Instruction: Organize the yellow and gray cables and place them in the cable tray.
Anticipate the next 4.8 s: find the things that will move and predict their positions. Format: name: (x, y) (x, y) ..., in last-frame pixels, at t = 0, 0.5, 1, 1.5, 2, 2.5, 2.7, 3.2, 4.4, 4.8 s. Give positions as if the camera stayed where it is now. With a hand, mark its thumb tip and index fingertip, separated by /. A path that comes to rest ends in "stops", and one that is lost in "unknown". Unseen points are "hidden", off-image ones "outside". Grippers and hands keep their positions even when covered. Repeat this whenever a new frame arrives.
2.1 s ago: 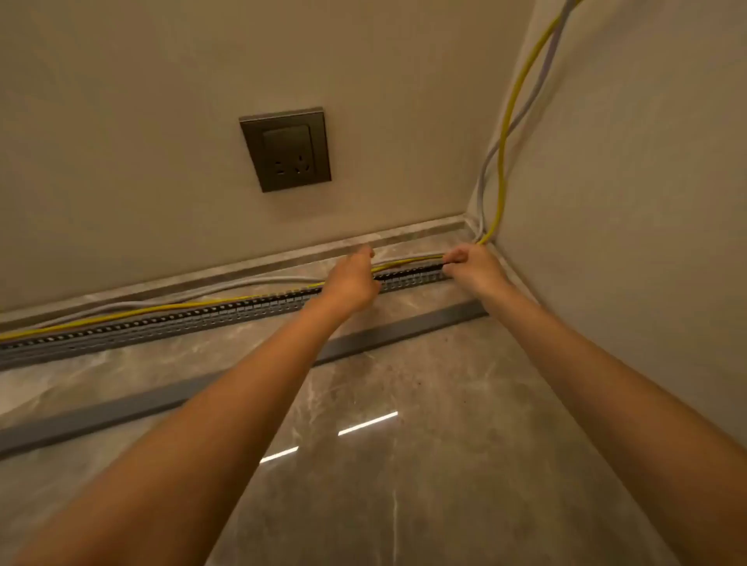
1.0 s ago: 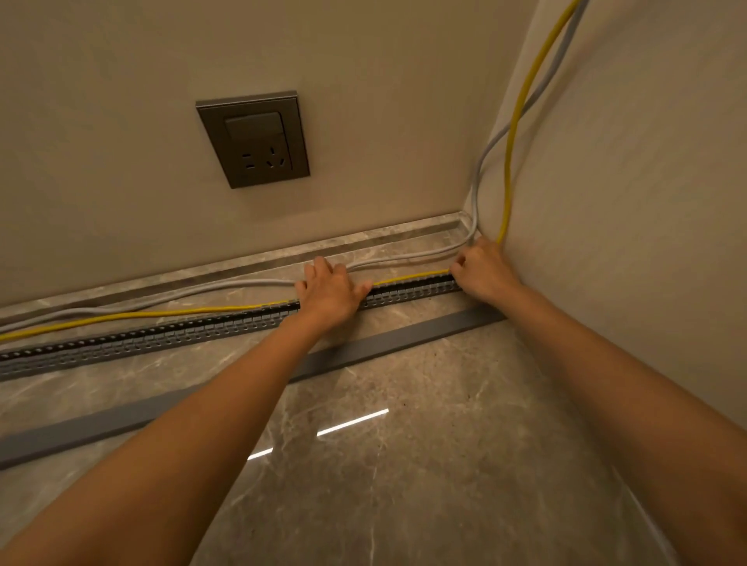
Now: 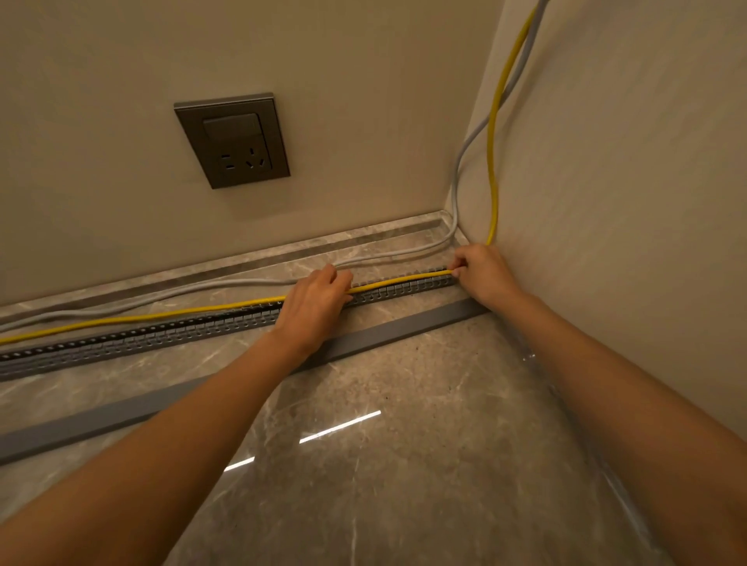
yellow cable: (394, 280) (384, 283) (377, 287) (283, 292) (267, 303) stops
gray cable: (383, 256) (383, 256) (383, 256) (383, 256) (388, 257) (399, 268) (404, 276) (405, 279) (413, 285) (410, 287)
left hand: (338, 316)/(336, 303) (333, 309)/(338, 310) (337, 286)/(345, 279) (352, 294)/(353, 288) (341, 268)/(343, 256) (350, 271)/(352, 261) (348, 296)/(347, 292) (348, 292)/(359, 275) (373, 293)/(371, 288) (374, 289)/(368, 291)
right hand: (459, 268)/(450, 270) (450, 275)/(446, 287) (432, 281)/(444, 283) (432, 275)/(447, 264) (453, 238)/(439, 230) (448, 262)/(451, 254) (448, 271)/(452, 267) (452, 266)/(453, 267) (460, 278)/(454, 277) (460, 266)/(457, 276)

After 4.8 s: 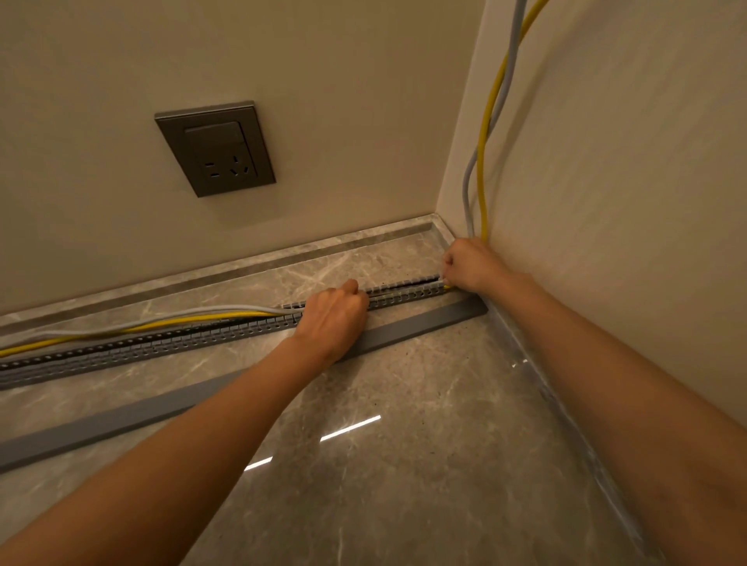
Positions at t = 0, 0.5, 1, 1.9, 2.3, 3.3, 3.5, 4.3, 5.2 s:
yellow cable: (228, 315) (228, 315) (228, 315) (118, 352) (143, 350) (50, 367) (50, 364) (80, 355) (80, 355)
gray cable: (399, 292) (401, 291) (327, 303) (231, 315) (229, 317) (166, 345) (165, 345) (200, 340) (236, 328)
left hand: (363, 295)/(357, 296) (352, 297)/(355, 290) (270, 295)/(277, 283) (198, 323)/(186, 324) (183, 324)/(189, 309) (244, 329)/(251, 323) (241, 327)/(248, 322) (279, 329)/(286, 317) (320, 323)/(322, 304)
right hand: (451, 269)/(448, 279) (459, 285)/(445, 286) (393, 291)/(393, 279) (264, 323)/(266, 306) (265, 322)/(264, 310) (307, 324)/(300, 311) (303, 329)/(299, 312) (360, 331)/(346, 304) (450, 299)/(446, 281)

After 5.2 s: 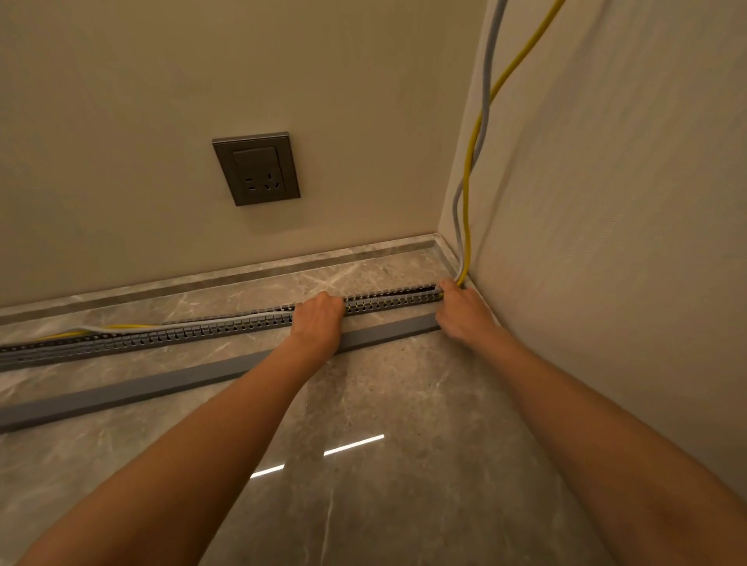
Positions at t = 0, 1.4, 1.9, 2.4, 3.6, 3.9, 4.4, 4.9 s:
yellow cable: (131, 327) (126, 331) (121, 333) (126, 335) (94, 338) outside outside (1, 349)
gray cable: (257, 316) (158, 331) (148, 332) (37, 337) (78, 341) (34, 346) outside (3, 349)
gray slotted cable tray: (146, 338) (146, 338) (146, 338) (146, 338) (146, 338) (133, 347) (105, 353) (60, 358)
left hand: (328, 318)/(331, 303) (102, 345)/(108, 339) (103, 342)/(119, 330) (108, 337)/(128, 328) (53, 339)/(68, 316) (33, 361)/(27, 348) (15, 375)/outside outside
right hand: (445, 304)/(443, 289) (186, 330)/(195, 326) (166, 340)/(180, 328) (157, 350)/(164, 330) (135, 339)/(137, 327) (53, 356)/(57, 332) (51, 352)/(60, 334) (70, 353)/(69, 344)

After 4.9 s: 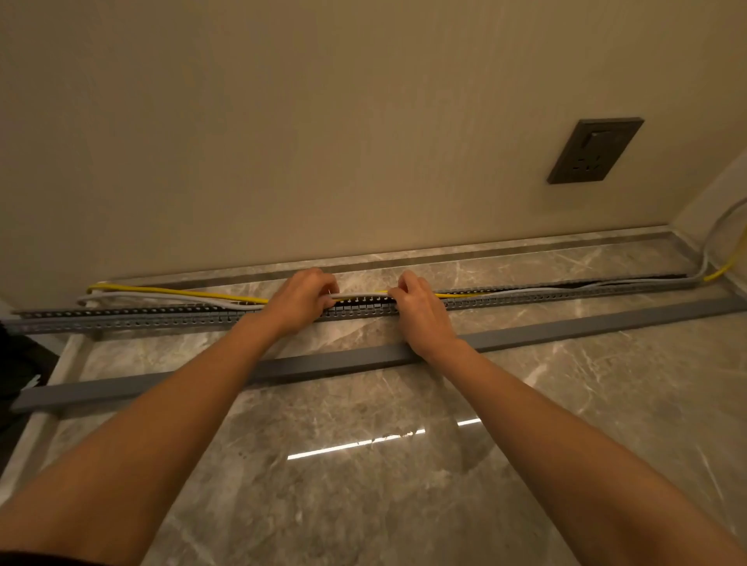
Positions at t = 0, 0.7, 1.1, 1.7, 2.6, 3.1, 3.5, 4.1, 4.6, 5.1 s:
yellow cable: (362, 295) (357, 288) (366, 291) (370, 300) (212, 297) (251, 305) (243, 298) (231, 319) (147, 301) (171, 307)
gray cable: (348, 296) (354, 298) (261, 312) (369, 308) (323, 306) (354, 309) (356, 307) (355, 307) (369, 305) (365, 308)
left hand: (333, 296)/(332, 292) (327, 292)/(315, 279) (314, 347)/(326, 330) (347, 304)/(343, 292) (290, 296)/(294, 279) (226, 309)/(219, 299) (213, 295)/(217, 291) (198, 332)/(202, 332) (236, 313)/(232, 286) (220, 349)/(233, 331)
right hand: (410, 305)/(398, 297) (399, 295)/(390, 294) (397, 300)/(389, 297) (405, 302)/(394, 295) (369, 304)/(361, 296) (278, 322)/(270, 298) (284, 305)/(268, 292) (285, 320)/(279, 311) (314, 336)/(301, 309) (304, 330)/(305, 305)

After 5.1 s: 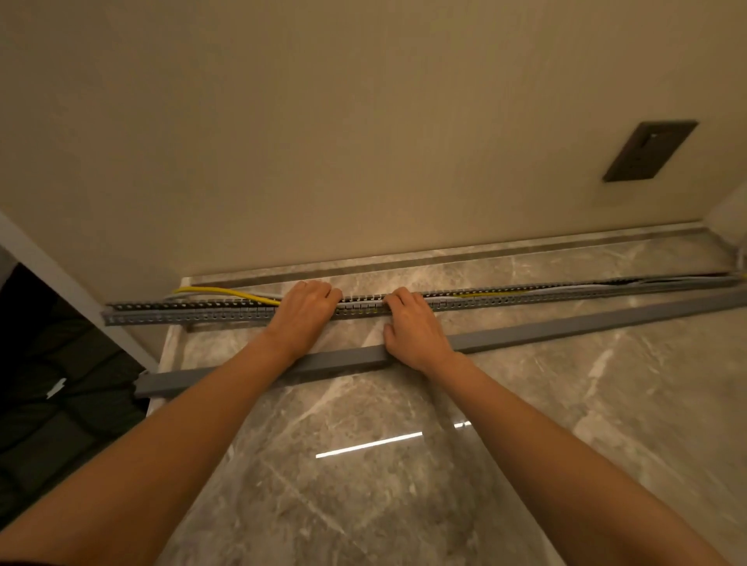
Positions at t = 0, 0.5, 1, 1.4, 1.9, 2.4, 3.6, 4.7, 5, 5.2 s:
yellow cable: (263, 300) (267, 303) (268, 301) (268, 301) (270, 299) (231, 302) (171, 294) (153, 297) (146, 306) (146, 309)
gray cable: (444, 299) (442, 298) (292, 300) (292, 300) (294, 299) (248, 310) (283, 296) stops
gray slotted cable tray: (441, 303) (441, 303) (441, 303) (441, 303) (441, 303) (441, 303) (389, 305) (383, 306) stops
left hand: (305, 339)/(320, 322) (329, 305)/(342, 290) (351, 300)/(356, 293) (349, 304)/(353, 298) (260, 299)/(257, 283) (233, 308)/(214, 293) (140, 271)/(165, 298) (123, 265)/(115, 294) (112, 272)/(90, 309) (104, 272)/(98, 315)
right hand: (388, 320)/(384, 297) (387, 322)/(388, 305) (437, 316)/(439, 297) (439, 315)/(441, 303) (327, 302)/(320, 291) (273, 307)/(272, 301) (177, 306)/(188, 292) (177, 312)/(186, 306) stops

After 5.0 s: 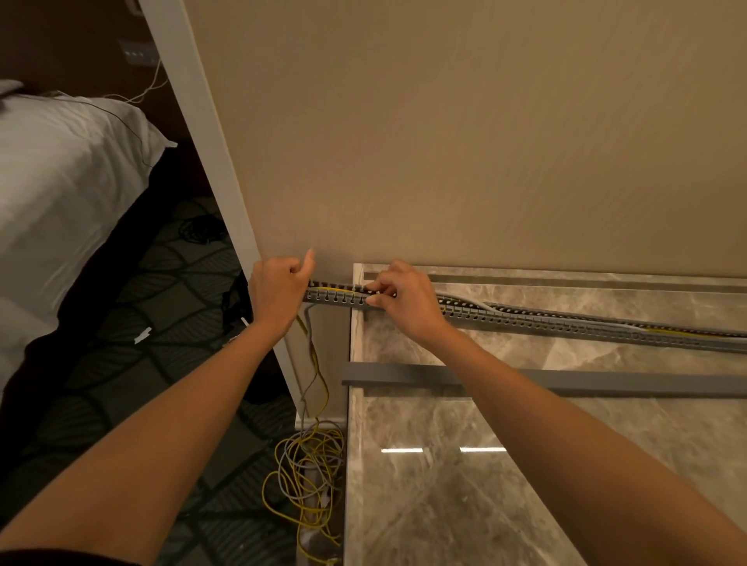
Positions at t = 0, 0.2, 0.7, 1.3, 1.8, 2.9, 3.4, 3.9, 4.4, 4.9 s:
yellow cable: (338, 289) (336, 292) (342, 297) (673, 333) stops
gray cable: (473, 301) (473, 301) (475, 306) (355, 284) (353, 287) (345, 294) (376, 295) (417, 309) (461, 315) (562, 323)
left hand: (306, 250)/(298, 286) (300, 249)/(297, 292) (334, 280)/(339, 304) (331, 256)/(320, 283) (331, 258)/(318, 282) (306, 264)/(301, 288) (362, 287)/(349, 301) (383, 322)/(382, 309) (446, 310)/(443, 303) (532, 320)/(523, 313)
right hand: (366, 295)/(367, 288) (367, 298)/(369, 289) (375, 305)/(371, 291) (379, 302)/(368, 277) (377, 303)/(371, 275) (394, 305)/(387, 308) (395, 300)/(392, 290) (448, 322)/(451, 316) (499, 326)/(478, 310) (621, 347)/(602, 321)

